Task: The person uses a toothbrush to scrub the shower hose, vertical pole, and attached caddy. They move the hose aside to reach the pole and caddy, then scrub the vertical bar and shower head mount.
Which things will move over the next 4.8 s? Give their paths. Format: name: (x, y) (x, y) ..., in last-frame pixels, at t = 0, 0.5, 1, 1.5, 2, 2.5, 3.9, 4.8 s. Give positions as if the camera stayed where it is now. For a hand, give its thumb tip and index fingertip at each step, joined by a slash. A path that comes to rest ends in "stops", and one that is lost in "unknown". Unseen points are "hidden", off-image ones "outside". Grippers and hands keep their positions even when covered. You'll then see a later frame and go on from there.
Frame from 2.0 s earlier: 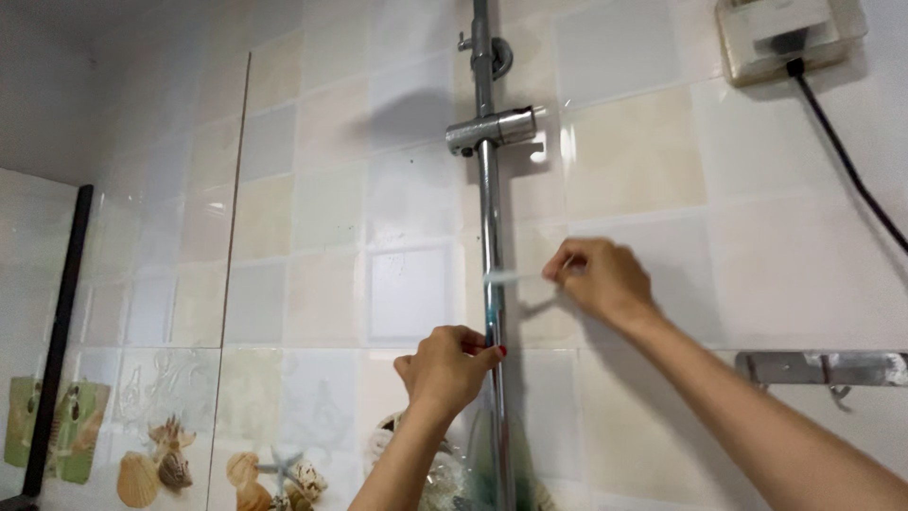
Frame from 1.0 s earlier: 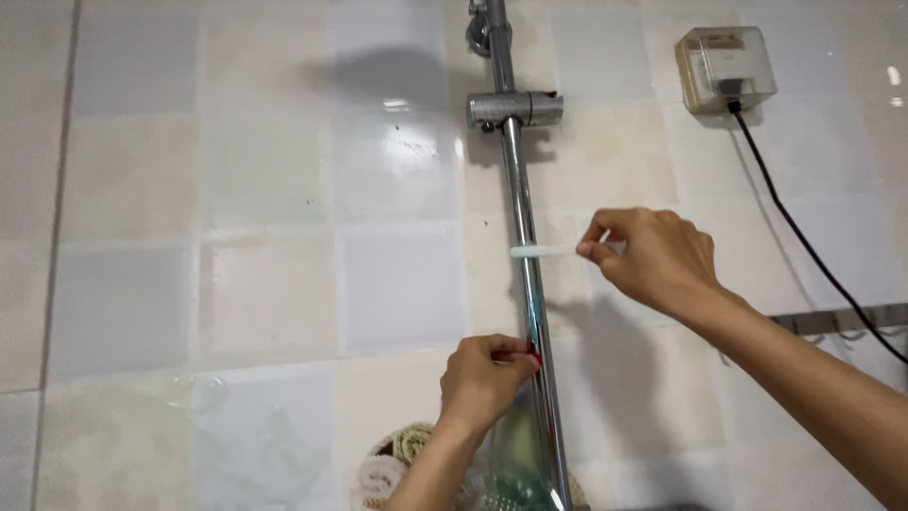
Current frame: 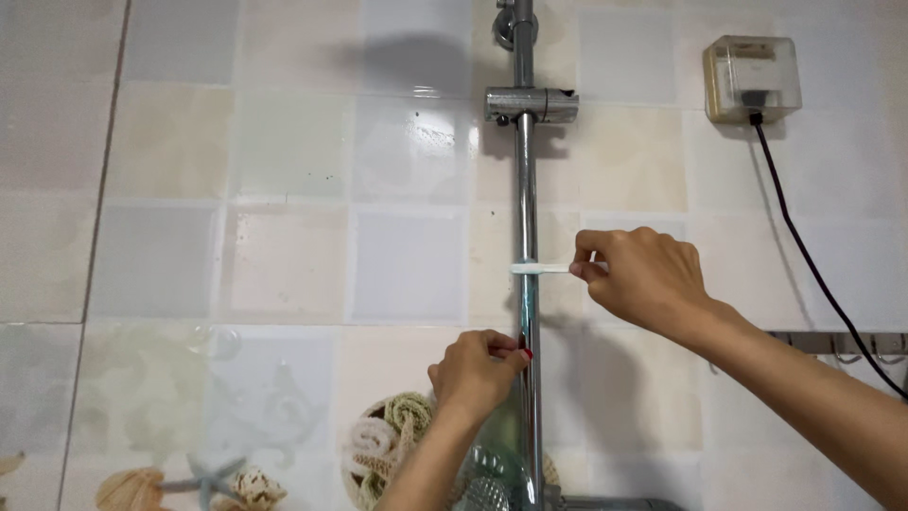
white toothbrush with teal bristles: (559, 268) (562, 244) (550, 206) (553, 177) (535, 157) (528, 130) (522, 143) (536, 133)
left hand: (528, 360)/(515, 358) (531, 350)/(509, 343) (523, 333)/(511, 327) (519, 331)/(513, 326) (520, 335)/(514, 330) (528, 331)/(523, 325) (503, 354)/(503, 346) (502, 331)/(495, 325)
right hand: (578, 261)/(582, 263) (578, 240)/(583, 243) (574, 201)/(581, 207) (577, 171)/(580, 174) (554, 151)/(557, 153) (545, 121)/(546, 122) (539, 137)/(542, 135) (551, 140)/(559, 145)

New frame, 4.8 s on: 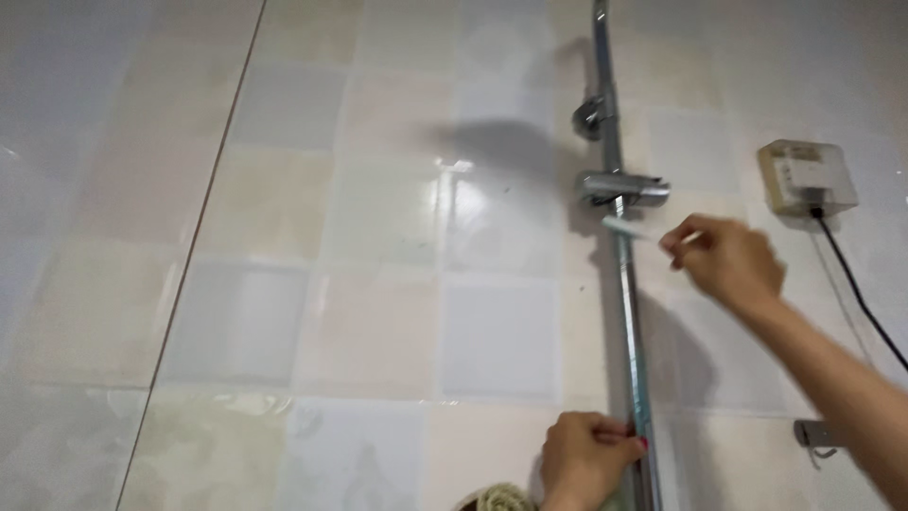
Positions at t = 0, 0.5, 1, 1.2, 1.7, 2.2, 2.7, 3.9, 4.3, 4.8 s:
white toothbrush with teal bristles: (648, 237) (651, 219) (655, 182) (652, 177) (651, 176) (646, 185) (647, 184) (637, 129) (645, 120) (636, 106)
left hand: (641, 449)/(623, 439) (617, 410)/(600, 406) (662, 268)/(652, 217) (656, 252)/(650, 193) (663, 241)/(654, 184) (667, 244)/(661, 186) (681, 236)/(671, 185) (677, 166)/(656, 127) (672, 150)/(649, 118) (655, 142)/(639, 108)
right hand: (669, 245)/(672, 249) (671, 227)/(668, 230) (669, 183)/(667, 182) (662, 179)/(662, 178) (658, 180)/(659, 176) (665, 187)/(666, 182) (672, 190)/(673, 188) (668, 133)/(661, 128) (665, 121)/(658, 113) (667, 110)/(655, 105)

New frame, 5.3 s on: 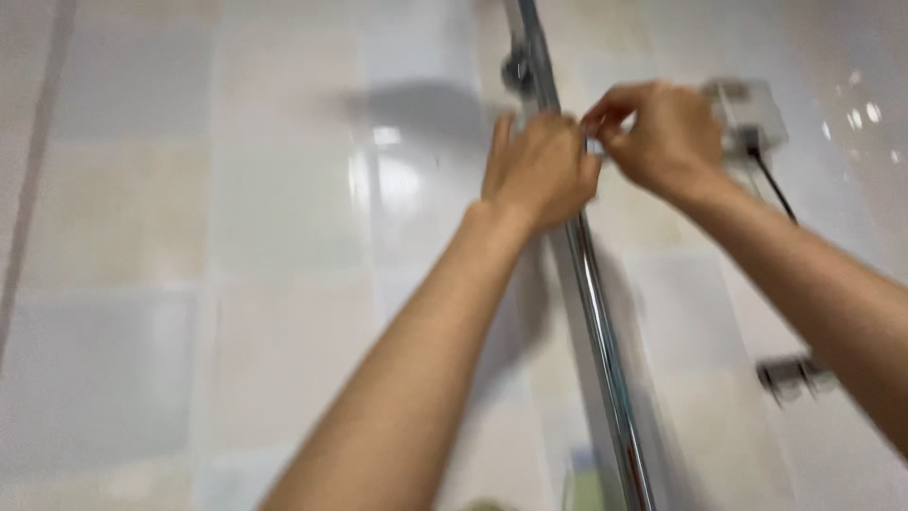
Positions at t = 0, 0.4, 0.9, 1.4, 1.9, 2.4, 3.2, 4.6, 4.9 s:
white toothbrush with teal bristles: (605, 207) (656, 376) outside outside outside outside (731, 233) (585, 31) (581, 29)
left hand: (582, 159)/(574, 140) (611, 399)/(600, 423) outside outside outside outside (717, 235)/(717, 228) (568, 49)/(565, 35) (571, 52)/(567, 21)
right hand: (596, 127)/(592, 123) (662, 385)/(656, 366) outside outside outside outside (756, 229)/(747, 224) (611, 36)/(602, 32) (600, 37)/(594, 33)

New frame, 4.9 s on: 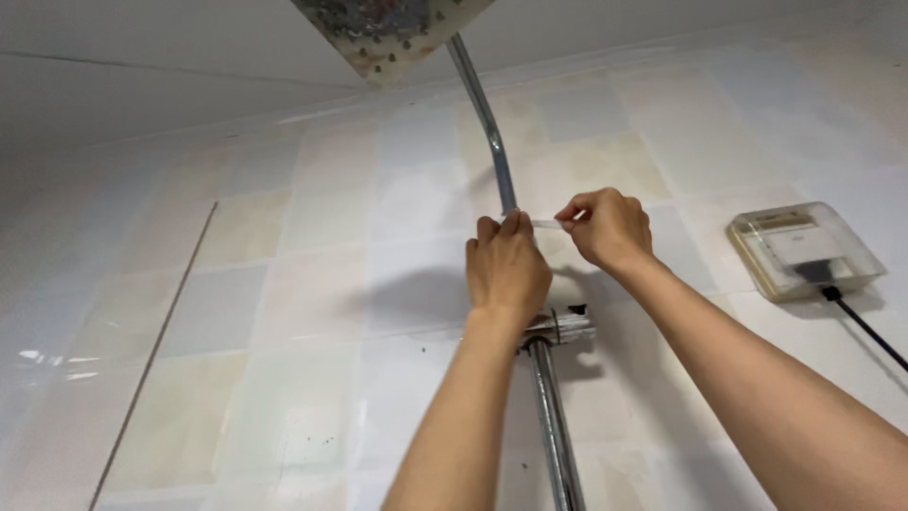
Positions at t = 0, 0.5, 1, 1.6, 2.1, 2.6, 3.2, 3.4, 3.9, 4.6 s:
white toothbrush with teal bristles: (546, 223) (526, 213) (532, 217) (517, 210) (523, 212) (533, 211) (523, 231) (521, 228) (530, 238) (574, 236)
left hand: (529, 252)/(524, 223) (557, 256)/(543, 211) (567, 256)/(544, 212) (575, 246)/(529, 202) (575, 248)/(525, 202) (569, 254)/(543, 213) (558, 274)/(544, 238) (558, 283)/(545, 245) (555, 286)/(542, 236) (557, 295)/(526, 248)
right hand: (567, 226)/(561, 224) (559, 218)/(558, 216) (554, 219)/(557, 216) (545, 206)/(546, 200) (553, 206)/(545, 201) (557, 220)/(557, 217) (548, 243)/(550, 243) (551, 247)/(552, 246) (558, 251)/(555, 248) (591, 248)/(590, 243)

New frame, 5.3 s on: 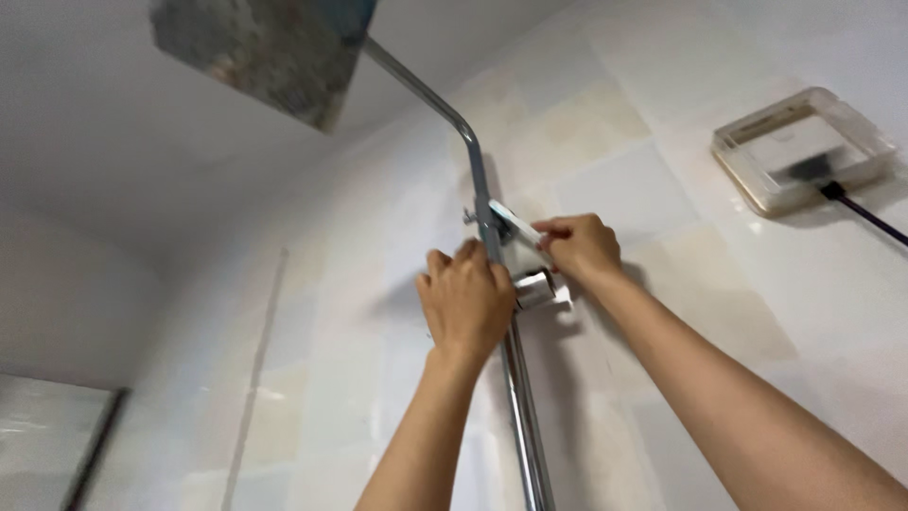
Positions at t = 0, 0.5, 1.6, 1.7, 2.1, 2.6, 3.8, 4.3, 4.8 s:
white toothbrush with teal bristles: (524, 229) (520, 235) (523, 244) (523, 241) (525, 225) (509, 236) (505, 257) (517, 248) (554, 270)
left hand: (491, 266)/(483, 254) (505, 277)/(494, 284) (511, 283)/(498, 293) (511, 285)/(499, 297) (508, 285)/(495, 290) (507, 279)/(493, 293) (467, 309)/(468, 304) (467, 319)/(467, 306) (478, 314)/(479, 299)
right hand: (546, 243)/(535, 230) (536, 237)/(528, 230) (541, 246)/(535, 252) (540, 246)/(533, 252) (542, 238)/(533, 235) (540, 237)/(526, 234) (532, 250)/(513, 249) (553, 240)/(535, 242) (578, 263)/(571, 264)

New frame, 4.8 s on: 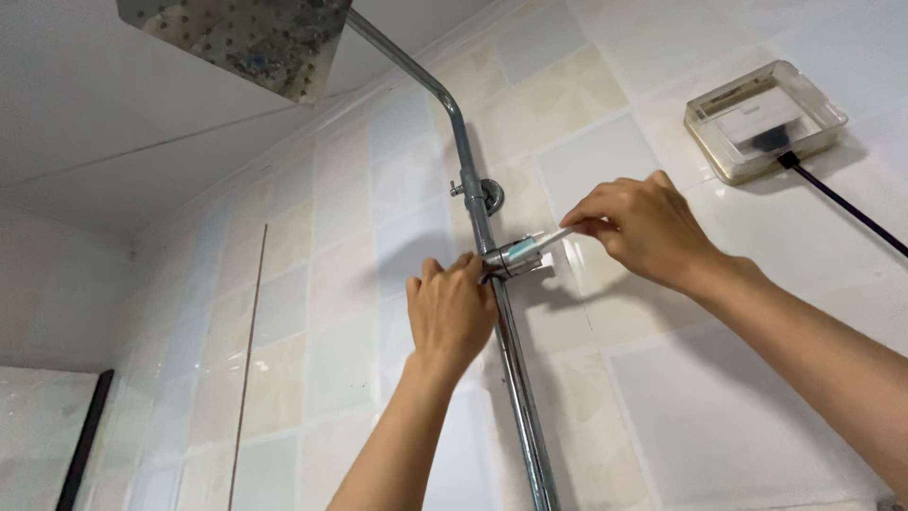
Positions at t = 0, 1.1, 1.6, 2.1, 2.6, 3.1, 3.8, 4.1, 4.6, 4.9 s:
white toothbrush with teal bristles: (553, 237) (543, 264) (543, 270) (557, 282) (537, 282) (522, 311) (541, 449) (536, 469) (544, 478) outside
left hand: (476, 284)/(477, 268) (471, 299)/(479, 255) (470, 304)/(477, 259) (471, 309)/(474, 274) (477, 324)/(477, 319) (476, 353)/(483, 350) (479, 353)/(482, 360) (483, 369)/(482, 367) (491, 387)/(481, 379) (487, 415)/(481, 413)
right hand: (578, 230)/(570, 231) (554, 242)/(554, 254) (566, 245)/(557, 263) (584, 270)/(571, 277) (567, 276)/(554, 284) (549, 303)/(537, 311) (576, 443)/(551, 437) (567, 475)/(548, 464) (563, 497)/(572, 482) outside

